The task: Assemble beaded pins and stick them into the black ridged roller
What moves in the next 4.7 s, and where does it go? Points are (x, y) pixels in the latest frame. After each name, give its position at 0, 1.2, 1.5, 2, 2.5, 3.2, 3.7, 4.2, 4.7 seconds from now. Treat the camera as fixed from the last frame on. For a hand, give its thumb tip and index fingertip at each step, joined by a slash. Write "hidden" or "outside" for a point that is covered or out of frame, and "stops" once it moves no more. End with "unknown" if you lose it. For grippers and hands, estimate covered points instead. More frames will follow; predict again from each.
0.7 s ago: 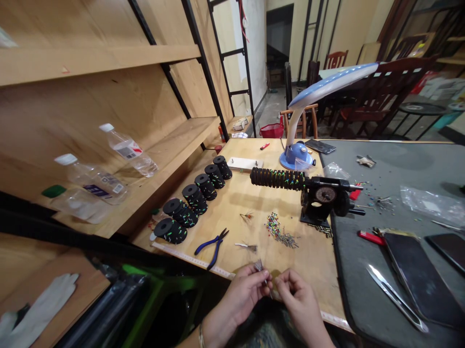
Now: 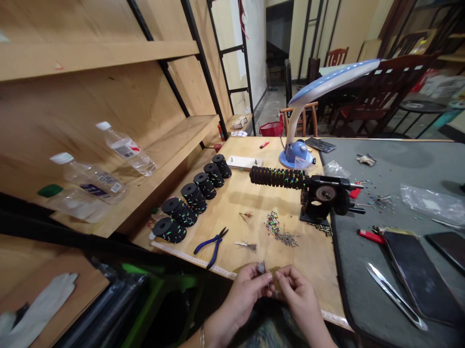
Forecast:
bunch of grey metal pins: (262, 268) (261, 271) (259, 273) (246, 257) (237, 261) (255, 274) (243, 248) (282, 278) (278, 286)
left hand: (275, 273)/(271, 277) (277, 276)/(271, 281) (272, 280)/(265, 286) (262, 272)/(255, 271) (254, 277)/(250, 274) (275, 284)/(267, 287) (262, 260)/(260, 255) (296, 283)/(292, 293) (291, 287)/(281, 300)
right hand: (275, 272)/(275, 281) (277, 272)/(278, 280) (271, 282)/(273, 293) (280, 264)/(276, 271) (288, 248)/(279, 249) (275, 294)/(266, 277) (287, 276)/(284, 284) (302, 276)/(298, 280) (306, 272)/(303, 272)

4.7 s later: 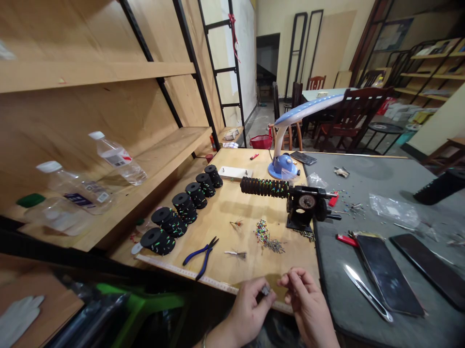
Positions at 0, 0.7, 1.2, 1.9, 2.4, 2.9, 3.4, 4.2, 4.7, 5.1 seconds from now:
bunch of grey metal pins: (265, 290) (244, 258) (228, 240) stops
silver thread snips: (368, 294) (368, 294) (368, 294) (368, 294) (351, 283) (314, 289) (296, 294) (338, 294) (352, 294) (352, 294)
thin beaded pin: hidden hidden hidden hidden hidden hidden hidden hidden (266, 254) (265, 267)
left hand: (277, 290)/(268, 305) (247, 260)/(252, 258) (249, 260)/(256, 257) (289, 283)/(282, 289) (284, 280)/(277, 288) (282, 278)/(275, 287) (283, 289)/(278, 296) (276, 302)/(270, 310) (247, 282)/(246, 292) (242, 288)/(241, 300)
right hand: (290, 273)/(288, 275) (285, 277)/(285, 284) (290, 279)/(290, 285) (343, 287)/(343, 283) (361, 292)/(357, 298) (313, 294)/(310, 296) (294, 298)/(294, 315) (337, 300)/(339, 298) (255, 295)/(245, 282) (249, 308)/(247, 324)

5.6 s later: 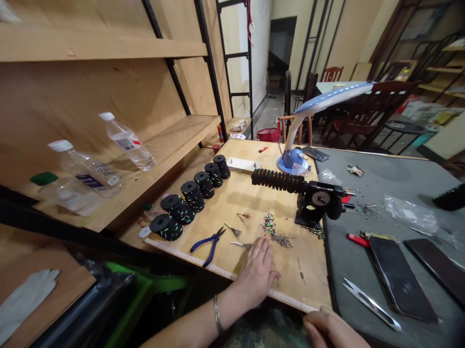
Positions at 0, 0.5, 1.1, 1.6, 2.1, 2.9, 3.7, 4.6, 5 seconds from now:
thin beaded pin: (288, 263) (303, 264) (270, 251) (270, 251) (270, 251) (270, 251) hidden hidden hidden
left hand: (275, 270)/(275, 247) outside/(281, 343) (242, 317)/(247, 317) (229, 308)/(235, 289) (230, 309)/(236, 288) (229, 303)/(231, 275) (224, 307)/(230, 277) (234, 296)/(236, 273) (261, 281)/(266, 283)

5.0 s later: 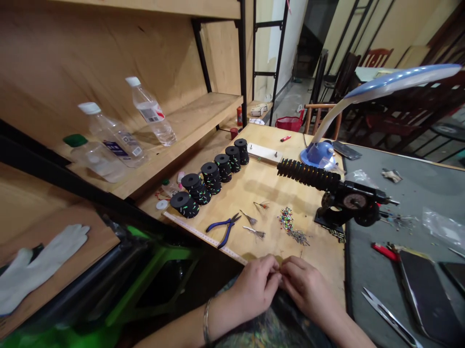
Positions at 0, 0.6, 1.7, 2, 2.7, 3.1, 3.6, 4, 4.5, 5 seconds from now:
left hand: (278, 275)/(282, 277) (269, 270)/(265, 275) (267, 261)/(262, 267) (269, 262)/(264, 266) (272, 262)/(268, 266) (271, 261)/(268, 265) (267, 255)/(263, 261) (268, 254)/(264, 259) (273, 255)/(277, 243) (294, 257)/(291, 260)
right hand: (281, 273)/(280, 283) (291, 268)/(282, 269) (285, 261)/(282, 273) unknown

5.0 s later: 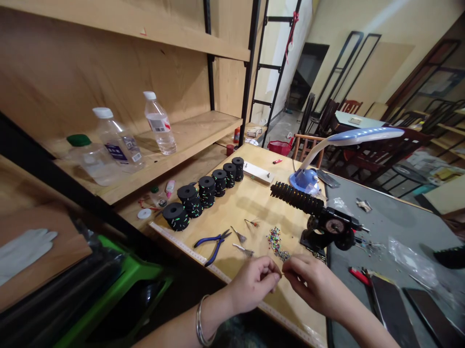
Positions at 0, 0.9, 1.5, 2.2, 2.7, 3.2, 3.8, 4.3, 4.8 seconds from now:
thin beaded pin: (280, 273) (285, 266) (285, 268) (285, 265) (285, 265) (287, 262) (286, 265) hidden hidden
left hand: (282, 275)/(278, 279) (283, 274)/(284, 271) (278, 270)/(281, 275) (281, 265)/(280, 272) (283, 269)/(281, 270) (284, 264)/(281, 269) (284, 264)/(282, 270) (280, 276)/(273, 282) (283, 275)/(272, 280)
right hand: (288, 271)/(284, 278) (291, 266)/(288, 274) (290, 265)/(289, 273) (291, 262)/(290, 270) (292, 263)/(291, 271) (297, 263)/(293, 270) (293, 260)/(293, 271) (341, 268)/(332, 255) (355, 245)/(346, 239)

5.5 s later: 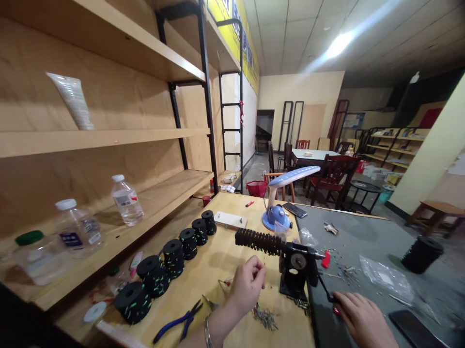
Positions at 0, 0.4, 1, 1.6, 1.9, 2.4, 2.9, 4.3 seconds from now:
left hand: (266, 269)/(263, 276) (264, 257)/(264, 264) (261, 249)/(259, 255) (260, 250)/(261, 256) (262, 255)/(262, 261) (267, 254)/(264, 260) (265, 271)/(263, 283) (263, 254)/(263, 264)
right hand: (338, 302)/(331, 295) (340, 298)/(336, 288) (341, 296)/(335, 287) (339, 296)/(334, 288) (341, 297)/(335, 287) (338, 283)/(334, 275) (338, 283)/(333, 275) (331, 259)/(326, 256)

